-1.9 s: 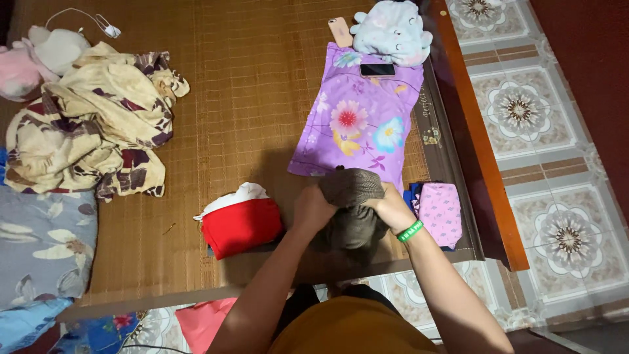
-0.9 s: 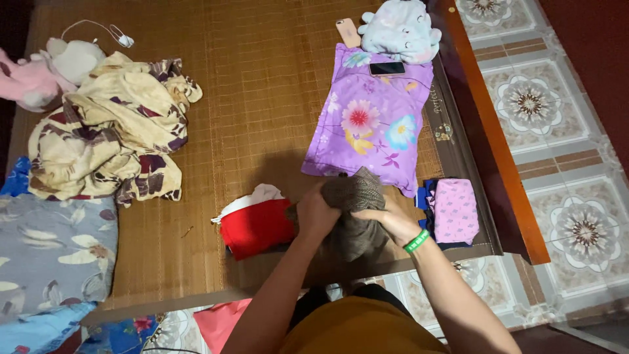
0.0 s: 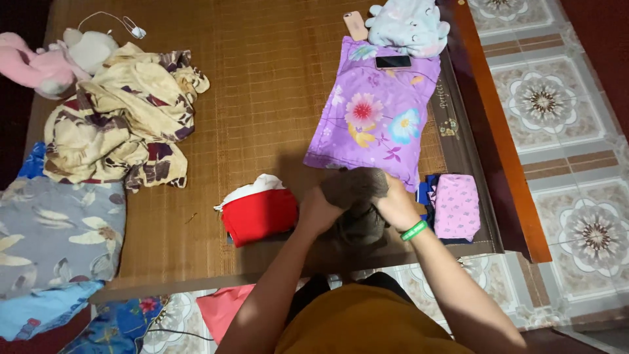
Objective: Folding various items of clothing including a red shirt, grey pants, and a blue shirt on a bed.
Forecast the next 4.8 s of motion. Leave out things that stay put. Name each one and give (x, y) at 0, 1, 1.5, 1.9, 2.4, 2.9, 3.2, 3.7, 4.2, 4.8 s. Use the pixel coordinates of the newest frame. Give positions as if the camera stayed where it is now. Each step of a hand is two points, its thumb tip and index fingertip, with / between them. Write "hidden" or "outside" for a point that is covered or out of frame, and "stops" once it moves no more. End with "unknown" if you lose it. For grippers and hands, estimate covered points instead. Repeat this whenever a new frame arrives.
grey-brown plaid pants: (357, 204) (350, 199) (354, 201) (345, 189) (348, 188) (353, 190) (362, 189) (433, 200) (467, 205) (419, 199)
left hand: (352, 203)/(343, 182) (340, 189)/(330, 179) (347, 206)/(359, 197) (353, 196)/(354, 187) (313, 176)/(308, 167) (336, 163)/(328, 149) (346, 155)/(335, 143) (268, 126)/(274, 136) (369, 208)/(351, 189) (325, 149)/(336, 145)
right hand: (368, 190)/(364, 175) (369, 192)/(356, 180) (362, 180)/(363, 159) (364, 191)/(377, 198) (487, 155)/(482, 160) (415, 198)/(441, 165) (396, 190)/(396, 170) (501, 194)/(504, 182) (541, 194)/(535, 192) (514, 195)/(507, 180)

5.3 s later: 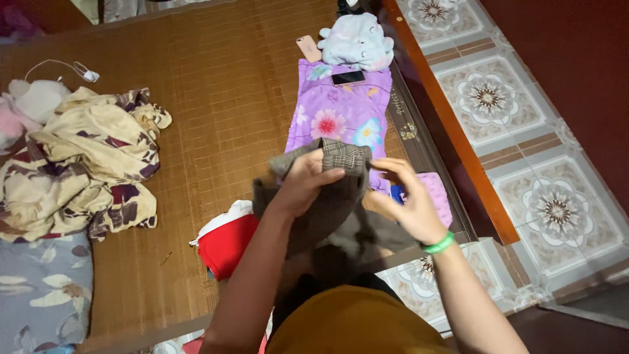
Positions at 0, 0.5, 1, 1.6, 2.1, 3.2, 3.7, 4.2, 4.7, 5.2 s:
grey-brown plaid pants: (329, 197) (339, 212) (365, 177) (338, 175) (355, 201) (338, 204) (333, 210) (335, 216) (336, 206) (333, 188)
left hand: (341, 172)/(346, 152) (336, 167)/(328, 159) (297, 204)/(293, 186) (250, 155)/(242, 156) (182, 202)/(163, 185) (316, 163)/(317, 161) (304, 188)/(309, 181) (326, 213)/(326, 201) (318, 204)/(304, 198) (295, 183)/(272, 164)
right hand: (371, 197)/(374, 164) (342, 179)/(343, 172) (422, 115)/(417, 102) (428, 132)/(424, 122) (519, 199)/(518, 216) (356, 166)/(349, 156) (348, 193)/(338, 185) (350, 197)/(342, 189) (357, 184)/(350, 172) (369, 163)/(368, 153)

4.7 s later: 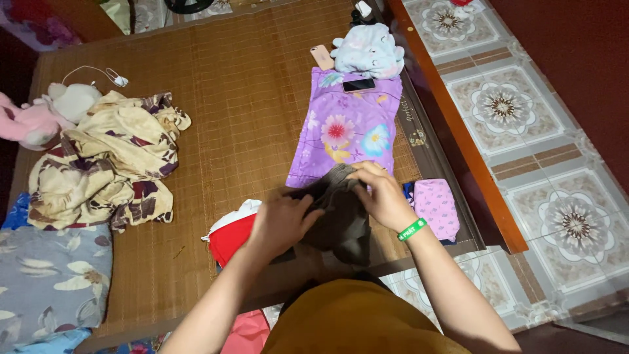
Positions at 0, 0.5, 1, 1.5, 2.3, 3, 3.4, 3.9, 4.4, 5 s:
grey-brown plaid pants: (336, 211) (331, 194) (347, 157) (321, 159) (320, 210) (325, 177) (320, 178) (321, 151) (310, 161) (322, 220)
left hand: (318, 209)/(304, 203) (294, 187)/(272, 168) (327, 166)/(329, 148) (297, 124)/(297, 112) (286, 194)/(312, 193) (279, 168)/(286, 164) (263, 148)/(260, 145) (294, 141)/(301, 123) (293, 222)/(290, 199) (303, 224)/(299, 219)
right hand: (357, 190)/(350, 178) (367, 169)/(366, 159) (374, 188)/(368, 143) (361, 230)/(347, 216) (351, 178)/(339, 178) (371, 159)/(362, 157) (369, 144)/(365, 147) (352, 117)/(365, 103) (356, 212)/(352, 201) (342, 219)/(350, 218)

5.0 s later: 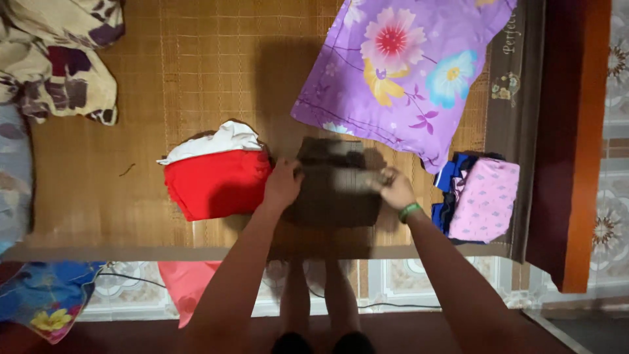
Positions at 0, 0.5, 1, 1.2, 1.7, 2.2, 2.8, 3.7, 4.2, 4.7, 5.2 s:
grey-brown plaid pants: (334, 184) (333, 165) (245, 175) (225, 160) (211, 145) (218, 177) stops
pink patterned pajama shirt: (485, 200) (485, 200) (485, 200) (485, 200) (485, 200) (485, 200) (467, 182) (452, 143) (454, 232) (429, 232) (433, 277)
left hand: (302, 175)/(298, 165) (324, 162)/(285, 144) (210, 160)/(204, 157) (190, 144)/(179, 147) (225, 159)/(208, 138) (329, 164)/(319, 140) (420, 213)/(423, 201) (481, 220)/(443, 191) outside/(466, 245) (406, 235)/(430, 171) outside
right hand: (365, 186)/(375, 184) (349, 166)/(362, 165) (279, 166)/(293, 167) (243, 142)/(258, 135) (224, 145)/(224, 117) (350, 158)/(364, 140) (456, 194)/(482, 191) (540, 274)/(552, 245) outside/(593, 273) outside outside

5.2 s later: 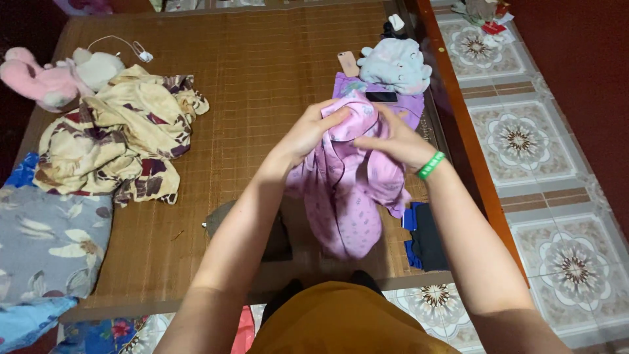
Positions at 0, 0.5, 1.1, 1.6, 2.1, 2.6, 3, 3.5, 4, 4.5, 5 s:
pink patterned pajama shirt: (346, 177) (336, 191) (337, 207) (344, 211) (343, 203) (332, 204) (340, 196) (336, 205) (349, 224) (339, 217) (346, 215)
left hand: (347, 111)/(357, 107) (314, 150)/(308, 130) (331, 192)/(327, 174) (332, 177)/(344, 172) (333, 162)/(344, 162) (336, 198)/(335, 169) (294, 179)/(294, 174) (340, 180)/(338, 165) (342, 187)/(351, 179) (326, 174)/(329, 163) (326, 175)/(336, 177)
right hand: (357, 141)/(362, 108) (364, 137)/(356, 139) (357, 178)/(353, 178) (354, 198)/(350, 193) (364, 175)/(366, 154) (359, 173)/(355, 181) (445, 148)/(435, 156) (365, 181)/(360, 173) (349, 197)/(351, 173) (351, 198)/(349, 177) (360, 186)/(352, 189)

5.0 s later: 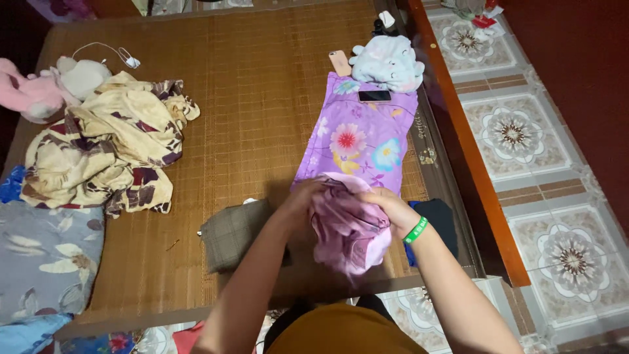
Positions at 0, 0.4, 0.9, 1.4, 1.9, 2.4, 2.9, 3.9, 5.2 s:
pink patterned pajama shirt: (349, 224) (341, 228) (347, 197) (338, 202) (329, 197) (331, 187) (331, 201) (366, 185) (316, 163)
left hand: (327, 183)/(337, 185) (340, 182)/(333, 182) (325, 214)/(317, 203) (332, 163)/(346, 159) (338, 197)/(334, 172) (328, 164)/(330, 152) (307, 152)/(331, 156) (271, 169)/(274, 165) (281, 129)/(287, 115)
right hand: (363, 194)/(354, 197) (364, 189)/(358, 192) (393, 154)/(384, 153) (368, 199)/(375, 174) (363, 167)/(358, 179) (346, 182)/(358, 149) (373, 177)/(379, 166) (495, 172)/(460, 147) (375, 167)/(372, 164)

